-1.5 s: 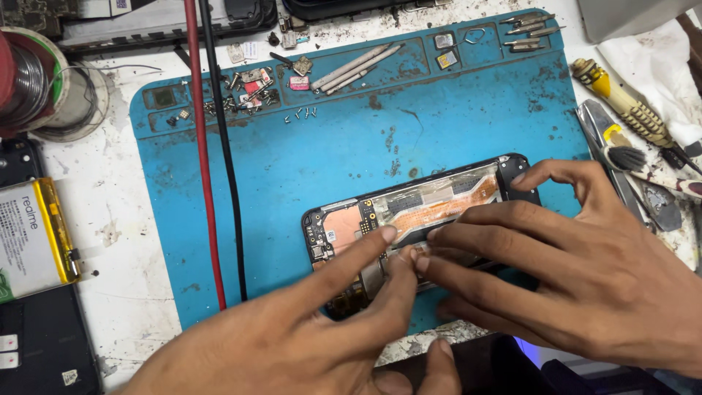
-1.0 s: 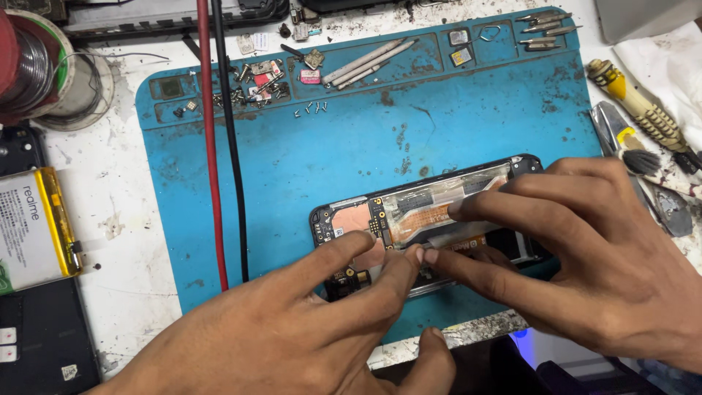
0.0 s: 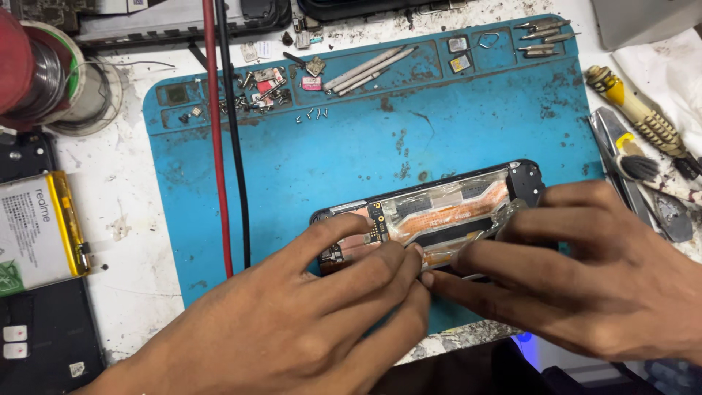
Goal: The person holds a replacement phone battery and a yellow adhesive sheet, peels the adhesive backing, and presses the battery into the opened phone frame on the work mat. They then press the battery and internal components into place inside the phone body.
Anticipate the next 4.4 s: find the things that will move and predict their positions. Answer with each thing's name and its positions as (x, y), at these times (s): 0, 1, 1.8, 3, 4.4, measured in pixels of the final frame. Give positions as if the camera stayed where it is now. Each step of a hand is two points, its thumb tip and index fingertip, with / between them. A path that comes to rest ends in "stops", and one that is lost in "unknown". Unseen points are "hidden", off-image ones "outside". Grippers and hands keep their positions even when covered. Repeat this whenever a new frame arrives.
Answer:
left hand: (372, 325)/(404, 283) (388, 339)/(395, 295) (380, 340)/(400, 285) (403, 390)/(390, 290) (410, 378)/(418, 274)
right hand: (485, 302)/(448, 291) (497, 312)/(456, 275) (483, 289)/(461, 237) (481, 323)/(451, 276) (516, 338)/(453, 270)

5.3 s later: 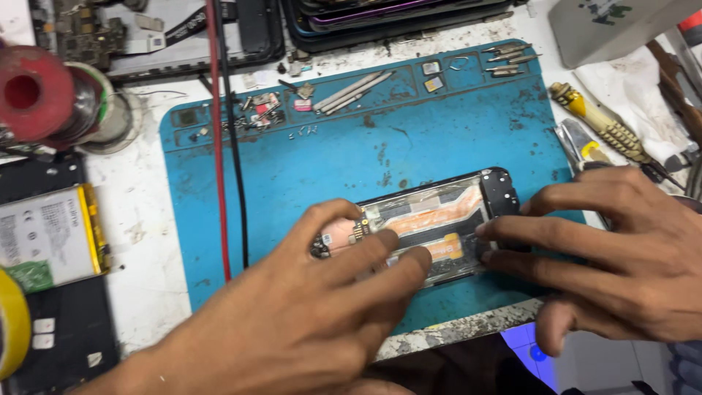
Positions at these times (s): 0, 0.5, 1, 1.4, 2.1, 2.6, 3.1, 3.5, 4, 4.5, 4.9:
left hand: (405, 385)/(389, 287) (358, 275)/(332, 217) (342, 267)/(323, 215) (357, 288)/(336, 216) (381, 378)/(360, 250) (363, 340)/(371, 292) (353, 325)/(368, 298) (359, 306)/(383, 284) (349, 302)/(385, 270) (349, 293)/(390, 271) (359, 282)/(402, 263)
right hand: (539, 335)/(501, 255) (428, 246)/(408, 214) (415, 238)/(401, 211) (415, 246)/(416, 216) (481, 268)/(426, 237) (473, 283)/(409, 260) (477, 296)/(426, 270) (501, 277)/(451, 262) (495, 261)/(447, 242) (506, 256)/(444, 218) (523, 265)/(487, 243)

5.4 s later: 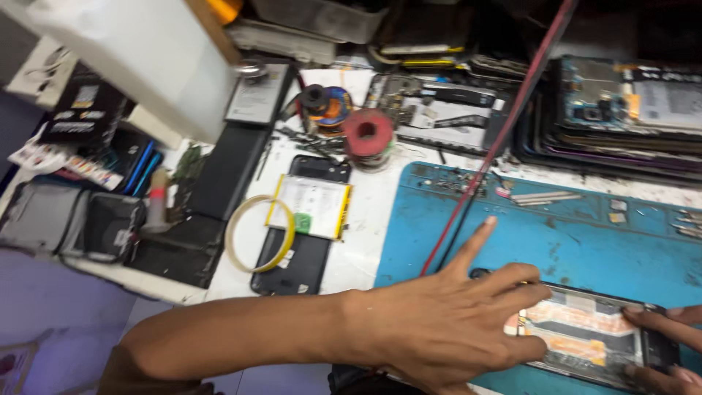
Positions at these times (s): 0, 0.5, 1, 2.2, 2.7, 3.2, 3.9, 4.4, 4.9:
silver phone battery with yellow edges: (310, 206) (287, 194) (273, 186) (258, 140) (527, 242) outside outside outside outside
left hand: (478, 389)/(529, 345) (382, 309)/(406, 269) (298, 211)/(314, 179) (225, 146)/(263, 98) (505, 203)/(566, 232) outside outside outside outside
right hand: (631, 375)/(610, 356) outside outside unknown

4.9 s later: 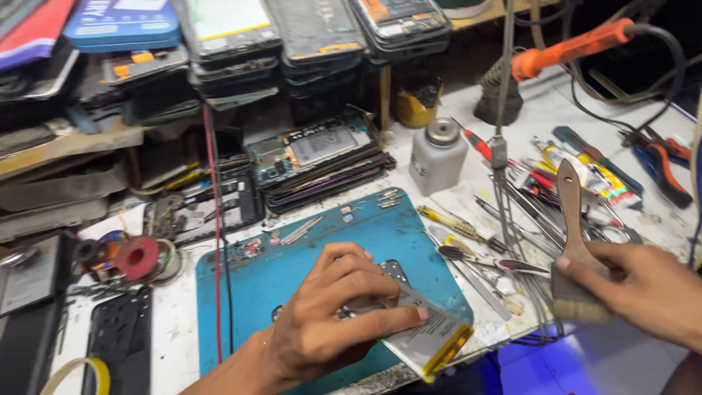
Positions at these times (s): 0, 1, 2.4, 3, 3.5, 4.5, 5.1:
silver phone battery with yellow edges: (417, 329) (375, 321) (381, 328) (372, 313) (367, 337) (390, 308) (368, 316)
wooden-handled paintbrush: (575, 247) (561, 226) stops
left hand: (395, 321)/(421, 311) (353, 338)/(344, 325) (370, 354)/(363, 321) (344, 320)/(356, 302) (342, 302)/(359, 298) (348, 320)/(361, 287) (345, 308)/(352, 286)
right hand: (566, 269)/(575, 269) (416, 318)/(404, 295) (396, 341)/(407, 308) (399, 307)/(392, 293) (405, 329)/(395, 288) (412, 298)/(423, 270) (413, 317)/(402, 290)

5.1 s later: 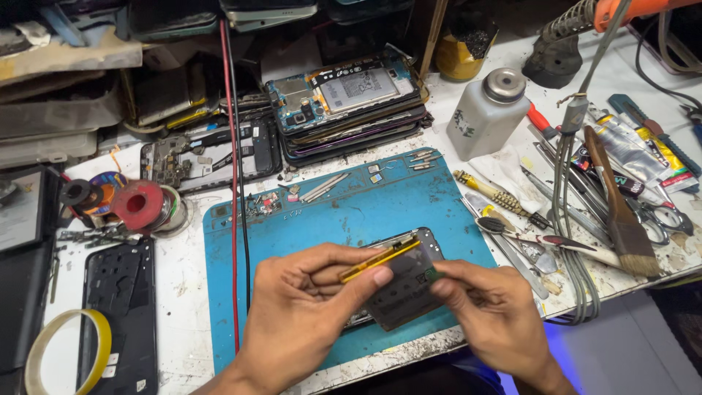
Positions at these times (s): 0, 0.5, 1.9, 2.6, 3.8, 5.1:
silver phone battery with yellow edges: (397, 285) (414, 272) (397, 274) (400, 291) (402, 282) (383, 272)
left hand: (384, 277)/(389, 254) (401, 277)/(369, 265) (346, 355)/(332, 232) (341, 333)/(332, 243) (345, 325)/(338, 240) (335, 303)/(360, 275)
right hand: (438, 288)/(428, 260) (467, 236)/(461, 218) (402, 261)/(375, 243) (424, 282)/(392, 259) (427, 269)/(393, 241) (422, 272)/(406, 221)

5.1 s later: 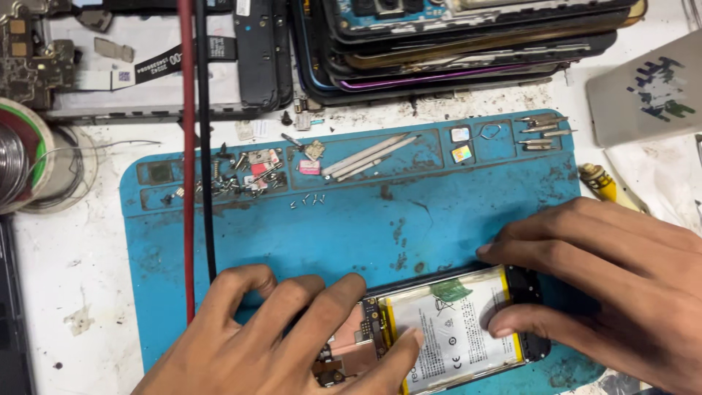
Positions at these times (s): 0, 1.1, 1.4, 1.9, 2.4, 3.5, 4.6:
left hand: (370, 370)/(417, 334) outside/(404, 371) outside/(442, 388) outside/(434, 376) outside/(408, 297) (368, 369)/(397, 304) (343, 364)/(366, 345)
right hand: (503, 330)/(490, 245) outside/(505, 366) outside/(499, 383) outside/(496, 374) (479, 346)/(453, 275) (523, 360)/(504, 273) (461, 324)/(410, 311)

